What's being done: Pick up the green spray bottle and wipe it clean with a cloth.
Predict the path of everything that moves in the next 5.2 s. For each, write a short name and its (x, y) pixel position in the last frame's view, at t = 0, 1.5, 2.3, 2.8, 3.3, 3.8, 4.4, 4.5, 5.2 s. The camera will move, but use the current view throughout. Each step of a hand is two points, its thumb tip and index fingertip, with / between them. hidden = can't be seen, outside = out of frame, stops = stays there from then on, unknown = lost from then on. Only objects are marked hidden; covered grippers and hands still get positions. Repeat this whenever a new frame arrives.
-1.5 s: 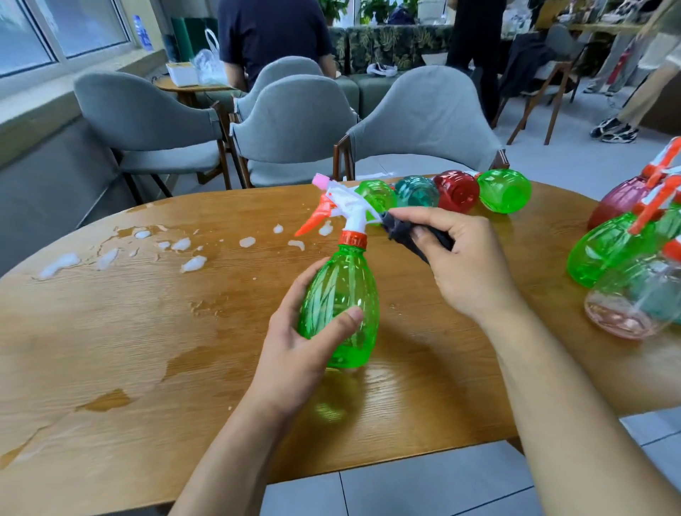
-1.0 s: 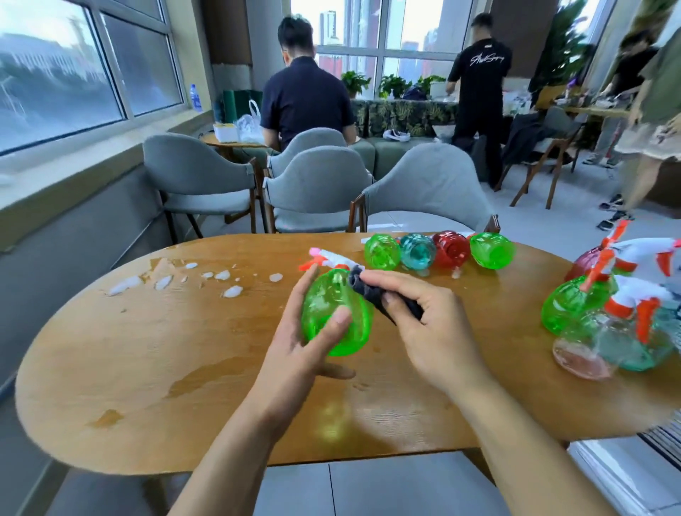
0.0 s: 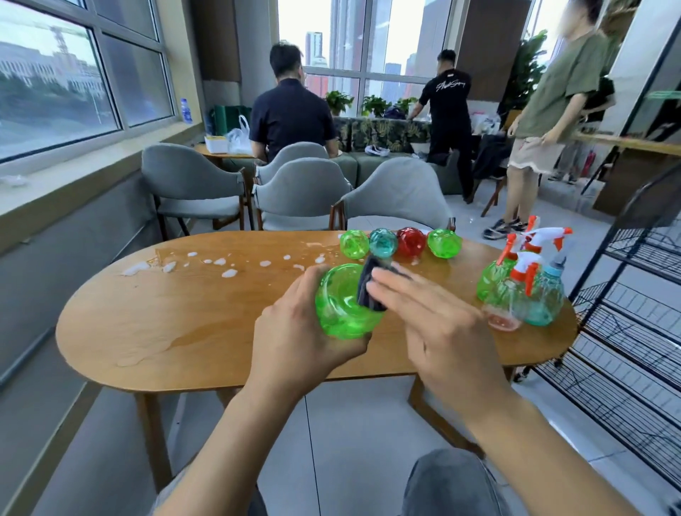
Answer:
green spray bottle with pink nozzle: (347, 301) (453, 322) (547, 320) (542, 324) (542, 319) stops
dark gray cloth: (373, 283) (513, 344) (594, 355) (581, 347) (575, 343) (577, 340) (459, 260) (441, 251) (400, 258)
left hand: (374, 330)/(341, 274) (467, 360)/(460, 282) (580, 350)/(537, 298) (559, 349)/(534, 302) (541, 341)/(521, 302) (534, 324)/(514, 283) (415, 262)/(393, 226) (393, 258)/(372, 223) (373, 256)/(361, 224)
right hand: (412, 309)/(374, 281) (509, 329)/(502, 297) (593, 348)/(598, 324) (581, 345)/(585, 323) (577, 341)/(584, 319) (578, 335)/(586, 312) (461, 255)/(460, 231) (441, 246)/(442, 222) (400, 258)/(397, 240)

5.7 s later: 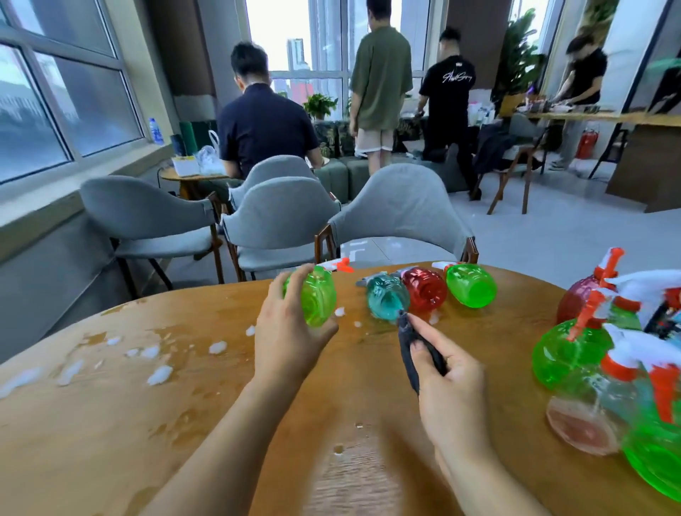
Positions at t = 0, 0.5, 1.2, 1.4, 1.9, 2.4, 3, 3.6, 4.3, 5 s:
green spray bottle with orange nozzle: (314, 294) (246, 352) (260, 407) (268, 422) (255, 406) (280, 421) (244, 392) (259, 401) (248, 407) (247, 397)
dark gray cloth: (416, 349) (296, 421) (292, 353) (268, 371) (350, 359) (296, 387) outside (314, 412) (300, 407) (245, 432)
left hand: (336, 320)/(310, 265) (231, 383)/(221, 356) (252, 427)/(247, 365) (274, 440)/(264, 384) (227, 432)/(244, 368) (253, 418)/(267, 374) (211, 387)/(224, 356) (226, 398)/(243, 362) (218, 409)/(231, 365) (221, 407)/(237, 366)
right hand: (413, 343)/(407, 314) (298, 406)/(280, 381) (324, 361)/(290, 347) (287, 374)/(257, 370) (354, 355)/(331, 338) (302, 374)/(278, 365) (277, 492)/(249, 513) (304, 424)/(317, 388) (283, 391)/(295, 358) (237, 457)/(219, 423)

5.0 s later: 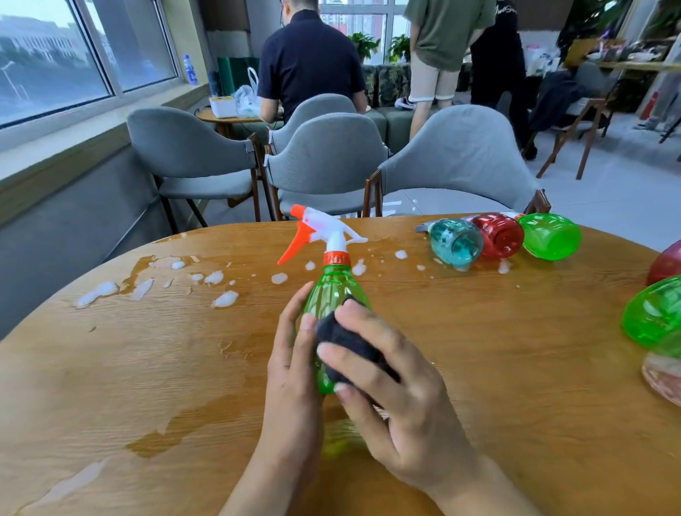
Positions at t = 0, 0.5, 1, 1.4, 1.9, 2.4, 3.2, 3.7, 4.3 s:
green spray bottle with orange nozzle: (336, 317) (337, 317) (335, 319) (347, 319) (361, 311) (350, 325) (345, 322) (350, 328) (348, 332)
dark gray cloth: (349, 346) (338, 336) (352, 333) (349, 341) (414, 340) (377, 317) (391, 312) stops
left hand: (319, 321)/(328, 284) (325, 320)/(326, 287) (323, 320)/(325, 287) (332, 326)/(335, 290) (318, 304)/(334, 283) (354, 337)/(345, 292) (336, 318)/(325, 280) (337, 325)/(332, 282) (334, 327)/(330, 289)
right hand: (341, 369)/(323, 333) (327, 356)/(306, 325) (338, 351)/(321, 318) (338, 366)/(319, 332) (411, 327)/(400, 301) (367, 326)/(355, 287) (385, 314)/(376, 280) (388, 305)/(372, 279) (381, 305)/(370, 278)

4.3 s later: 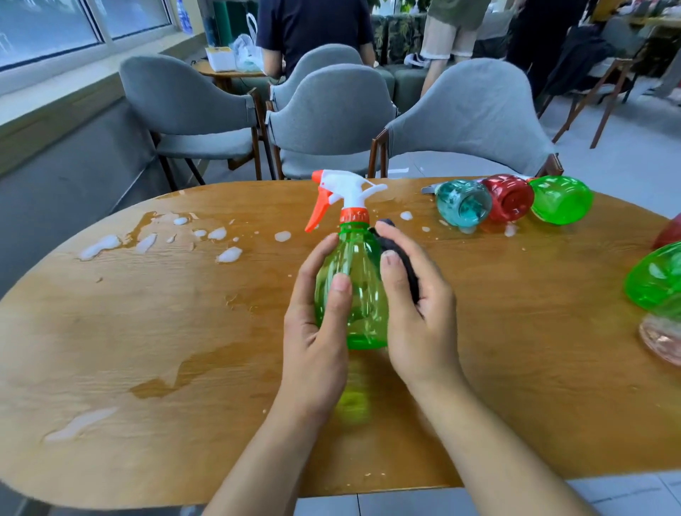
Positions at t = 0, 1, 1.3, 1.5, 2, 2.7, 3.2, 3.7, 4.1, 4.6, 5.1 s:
green spray bottle with orange nozzle: (353, 281) (342, 278) (329, 266) (334, 270) (325, 261) (340, 277) (364, 268) (329, 262) (349, 273) (356, 287) (334, 283)
dark gray cloth: (398, 261) (375, 262) (386, 292) (357, 279) (363, 292) (364, 265) (409, 280) (347, 289) (396, 259) (393, 260) (364, 290)
left hand: (340, 275)/(336, 238) (345, 276)/(334, 234) (318, 260)/(304, 224) (334, 266)/(325, 230) (322, 259)/(310, 222) (349, 269)/(340, 236) (323, 260)/(338, 231) (325, 267)/(317, 230) (343, 274)/(329, 233) (347, 282)/(337, 250) (322, 284)/(315, 252)
right hand: (388, 254)/(377, 229) (368, 263)/(359, 230) (370, 281)/(362, 253) (344, 291)/(334, 253) (349, 305)/(344, 258) (354, 273)/(344, 235) (413, 264)/(401, 237) (335, 325)/(321, 289) (391, 257)/(375, 229) (386, 265)/(373, 239) (352, 297)/(343, 267)

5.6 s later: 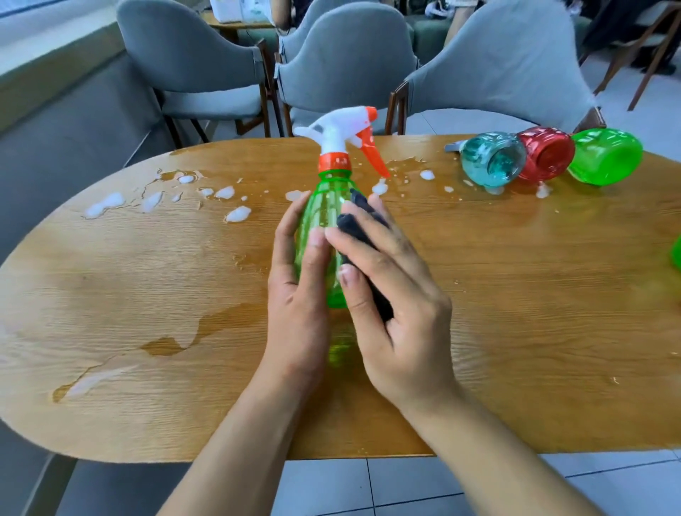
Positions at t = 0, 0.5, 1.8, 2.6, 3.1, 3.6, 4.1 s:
green spray bottle with orange nozzle: (333, 234) (359, 230) (350, 238) (318, 225) (301, 220) (349, 230) (320, 225)
dark gray cloth: (364, 247) (407, 246) (374, 232) (329, 286) (339, 278) (413, 240) (340, 270)
left hand: (324, 227)/(314, 195) (311, 217)/(332, 191) (333, 224)/(336, 188) (288, 211)/(302, 179) (262, 200)/(279, 176) (351, 218)/(340, 194) (307, 209)/(314, 199)
right hand: (353, 260)/(343, 226) (414, 218)/(391, 198) (370, 255)/(349, 240) (344, 296)/(321, 297) (356, 293)/(333, 299) (418, 227)/(394, 216) (356, 289)/(333, 294)

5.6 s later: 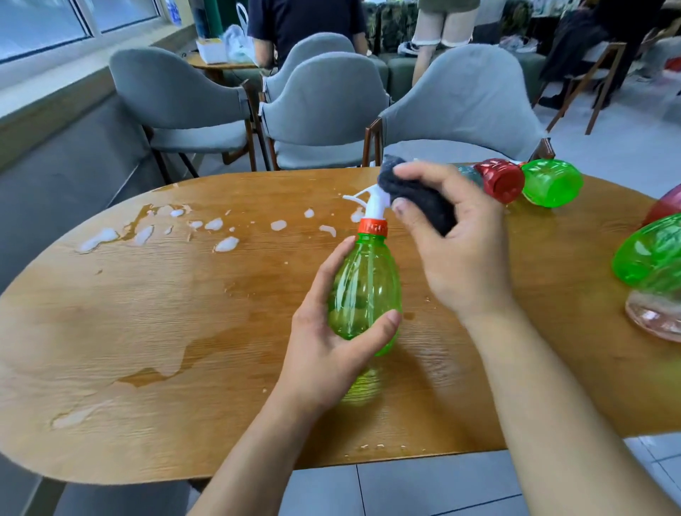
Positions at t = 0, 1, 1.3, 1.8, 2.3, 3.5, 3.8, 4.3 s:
green spray bottle with orange nozzle: (365, 287) (371, 286) (366, 282) (371, 283) (358, 275) (360, 265) (366, 265) (360, 270)
dark gray cloth: (416, 196) (406, 202) (402, 207) (425, 201) (407, 214) (419, 234) (410, 229) (403, 234)
left hand: (396, 317)/(357, 243) (396, 321)/(361, 245) (390, 314)/(356, 244) (396, 316)/(361, 243) (384, 306)/(348, 239) (337, 276)/(342, 237) (370, 285)/(340, 238) (388, 297)/(345, 244)
right hand: (400, 204)/(399, 174) (402, 219)/(385, 196) (402, 225)/(384, 203) (421, 220)/(409, 192) (409, 234)/(392, 207) (407, 230)/(409, 205) (398, 231)/(396, 206) (394, 241)/(385, 216)

